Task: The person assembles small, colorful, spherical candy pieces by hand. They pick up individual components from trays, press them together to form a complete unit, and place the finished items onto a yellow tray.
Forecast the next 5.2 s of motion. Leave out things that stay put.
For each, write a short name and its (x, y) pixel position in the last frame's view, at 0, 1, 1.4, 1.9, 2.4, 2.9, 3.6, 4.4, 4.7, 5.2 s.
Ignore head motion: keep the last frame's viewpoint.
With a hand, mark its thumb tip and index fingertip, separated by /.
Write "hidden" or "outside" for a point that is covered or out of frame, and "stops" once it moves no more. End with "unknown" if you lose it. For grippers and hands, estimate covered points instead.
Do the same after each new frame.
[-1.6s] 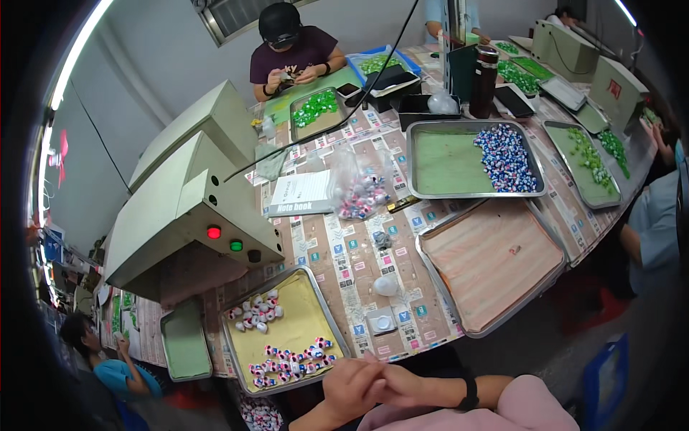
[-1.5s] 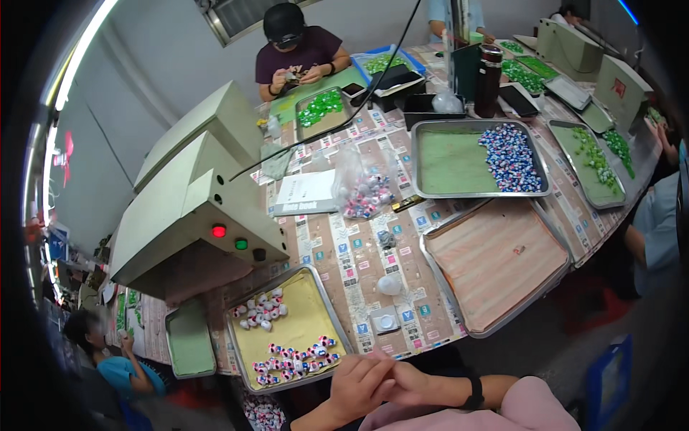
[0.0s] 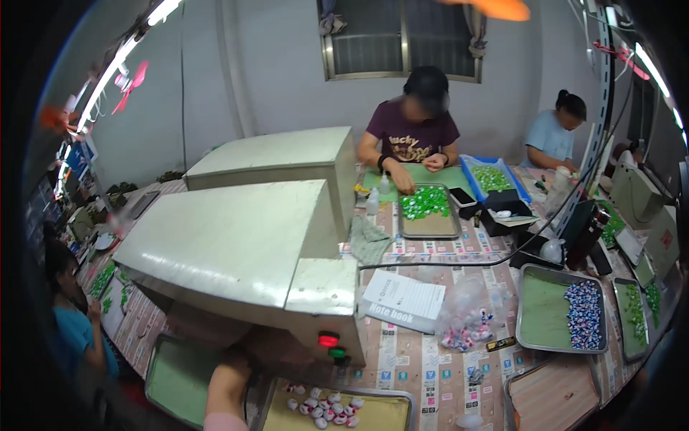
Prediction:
handful of small blue pieces: hidden outside (525, 427) (532, 427) stops
left hand: (224, 307)/(221, 311) outside (538, 426)/(539, 420) (538, 429)/(544, 416) outside/(528, 423) outside/(539, 421) outside outside outside outside
right hand: outside outside outside outside outside outside outside/(549, 428) outside outside outside

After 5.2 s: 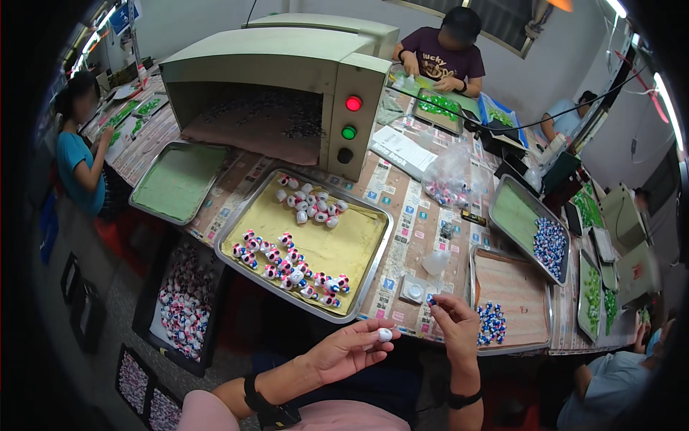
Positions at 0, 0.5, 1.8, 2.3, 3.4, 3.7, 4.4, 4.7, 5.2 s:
white and pink round head piece: (384, 335) (386, 343) (388, 334) (388, 341) (329, 286) (322, 294) stops
small blue body piece: (432, 303) (420, 292) (399, 332) (396, 342) (335, 289) (330, 296) stops
white and pink round head piece: hidden hidden hidden (366, 342) hidden hidden (305, 292) (343, 314) (368, 324)
small blue body piece: hidden hidden hidden hidden hidden hidden (496, 314) (460, 322) (432, 322)
left hand: (374, 333)/(390, 324) (376, 342)/(391, 331) (380, 336)/(389, 324) (384, 343)/(390, 330) (328, 287)/(326, 277) (323, 281)/(324, 271) (315, 299)/(324, 283) (347, 319)/(357, 310) (365, 329)/(376, 312)
right hand: (433, 309)/(435, 299) (426, 296)/(425, 288) (403, 338)/(403, 328) (399, 346)/(401, 337) (480, 331)/(483, 323) (493, 323)/(496, 313) (491, 317)/(493, 309) (460, 326)/(459, 317) (440, 324)/(434, 314)

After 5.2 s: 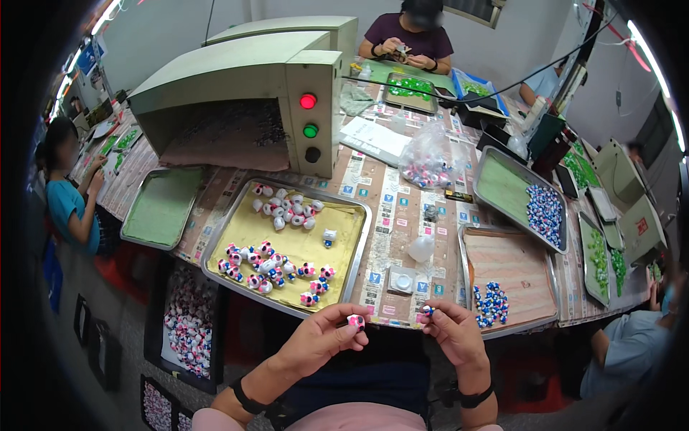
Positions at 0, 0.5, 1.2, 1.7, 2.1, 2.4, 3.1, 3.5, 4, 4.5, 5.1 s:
white and pink round head piece: (356, 322) (360, 328) (366, 325) (378, 324) (378, 329) (378, 334) (334, 304) (321, 294) stops
small blue body piece: (426, 311) (421, 287) (410, 280) (390, 323) (388, 328) (388, 334) (343, 301) (330, 293) stops
left hand: (353, 328)/(364, 309) (351, 329)/(367, 316) (360, 327)/(373, 316) (370, 328)/(380, 314) (373, 333)/(380, 320) (375, 338)/(382, 325) (341, 314)/(337, 297) (317, 286)/(316, 270) (293, 240)/(294, 209) (300, 231)/(295, 205) (297, 228)/(305, 215)
right hand: (435, 312)/(427, 303) (425, 293)/(425, 284) (414, 284)/(412, 276) (395, 328)/(394, 316) (391, 333)/(390, 322) (390, 338)/(389, 328) (396, 332)/(396, 320) (400, 336)/(398, 326) (405, 340)/(403, 330) stops

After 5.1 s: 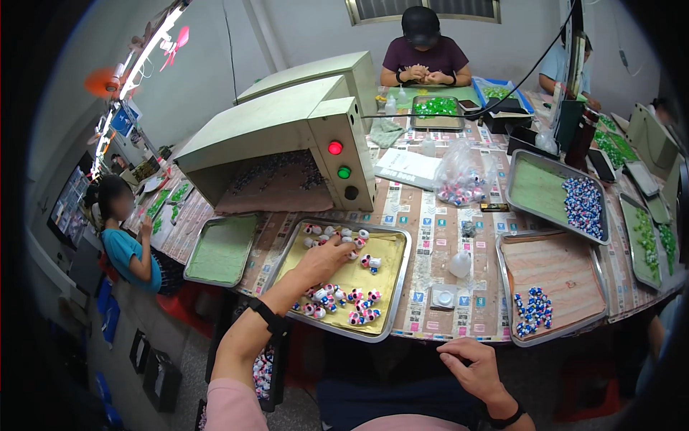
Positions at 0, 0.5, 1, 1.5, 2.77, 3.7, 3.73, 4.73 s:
white and pink round head piece: hidden (310, 229) (279, 255) (390, 356) (426, 354) (421, 363) (421, 363) (415, 363)
small blue body piece: hidden hidden hidden hidden (479, 324) (460, 307) (460, 307) (465, 301)
handful of white and pink head pieces: (336, 244) (314, 254) (286, 276) (372, 381) (400, 380) (390, 388) (390, 388) (383, 388)
left hand: (347, 259)/(353, 247) (307, 232)/(320, 228) (276, 245)/(293, 256) (389, 357)/(408, 347) (419, 355)/(432, 343) (411, 360)/(426, 353) (411, 360)/(426, 353) (405, 363)/(421, 354)
right hand: (444, 357)/(443, 348) (445, 358)/(443, 349) (498, 339)/(499, 331) (542, 314)/(544, 303) (481, 327)/(478, 316) (462, 309)/(460, 300) (462, 310)/(460, 301) (465, 306)/(465, 294)

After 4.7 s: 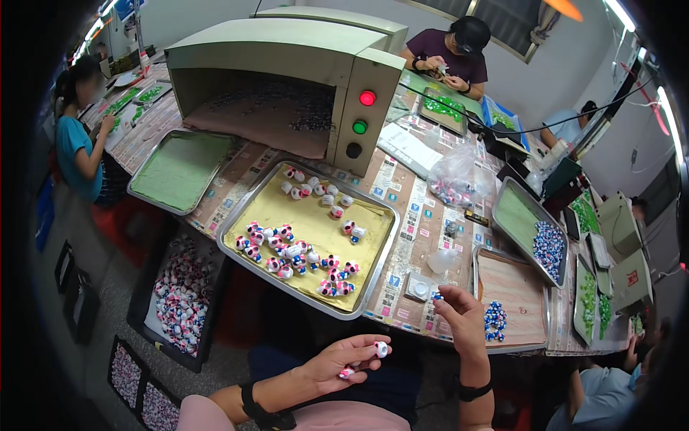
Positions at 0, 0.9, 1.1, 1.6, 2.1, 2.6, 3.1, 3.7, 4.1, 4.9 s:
translucent glue bottle: (442, 260) (442, 260) (442, 260) (442, 260) (442, 260) (442, 260) (443, 262) (457, 301) (453, 314) (446, 305)
white and pink round head piece: (381, 349) (385, 345) (385, 339) (388, 337) (388, 344) (384, 345) (305, 280) stops
small blue body piece: (437, 297) (424, 288) (425, 291) (402, 335) (396, 344) (393, 345) (314, 282) stops
handful of white and pink head pieces: (347, 372) (353, 369) (354, 366) (357, 365) (333, 341) (308, 315) (285, 288) (280, 298) hidden hidden
left hand: (373, 348)/(387, 341) (379, 344)/(389, 337) (377, 340)/(386, 331) (382, 341)/(389, 330) (386, 347)/(391, 334) (384, 348)/(388, 336) (309, 290)/(305, 274) (301, 294)/(304, 287) (353, 365)/(357, 356) (353, 358)/(363, 362)
right hand: (437, 302)/(438, 291) (428, 291)/(427, 284) (429, 296)/(429, 288) (405, 341)/(407, 329) (398, 350)/(400, 339) (396, 350)/(397, 341) (441, 271)/(455, 253) (447, 306)/(455, 290) (438, 317)/(454, 306) (432, 310)/(448, 297)

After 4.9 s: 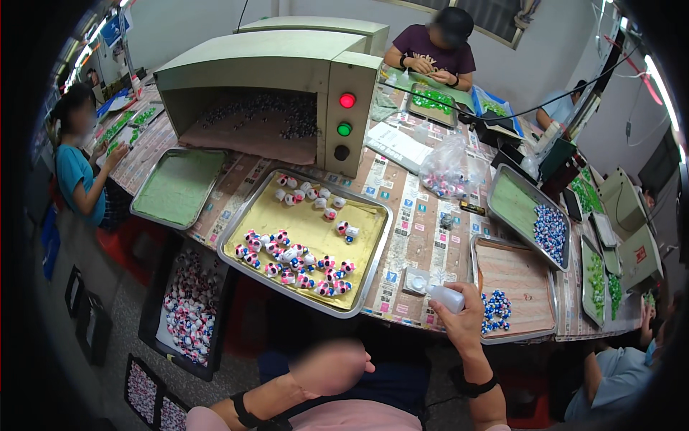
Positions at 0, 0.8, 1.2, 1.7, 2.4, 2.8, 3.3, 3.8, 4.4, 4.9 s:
translucent glue bottle: (446, 297) (453, 276) (445, 248) stops
white and pink round head piece: hidden (349, 355) (341, 354) (354, 355) (393, 339) (389, 344) (388, 341) (388, 338) (396, 323) (396, 327)
small blue body piece: hidden hidden hidden (484, 298) (457, 323) (441, 313) (433, 290) (424, 284) (411, 316) (406, 326)
handful of white and pink head pieces: hidden (329, 380) (321, 379) (330, 374) (363, 364) (358, 365) (358, 366) (359, 362) (369, 351) (369, 352)
left hand: (356, 355)/(367, 359) (354, 354)/(364, 352) (341, 351)/(351, 347) (348, 342)/(365, 347) (386, 336)/(397, 329) (380, 340)/(392, 332) (379, 340)/(392, 332) (381, 338)/(392, 329) (387, 328)/(395, 317) (390, 332)/(396, 319)
right hand: (433, 303)/(449, 289) (443, 279)/(454, 270) (435, 257)/(448, 242) (485, 303)/(486, 293) (456, 324)/(453, 316) (445, 316)/(442, 305) (435, 294)/(435, 287) (428, 284)/(428, 279) (416, 321)/(418, 310) (406, 333)/(407, 323)

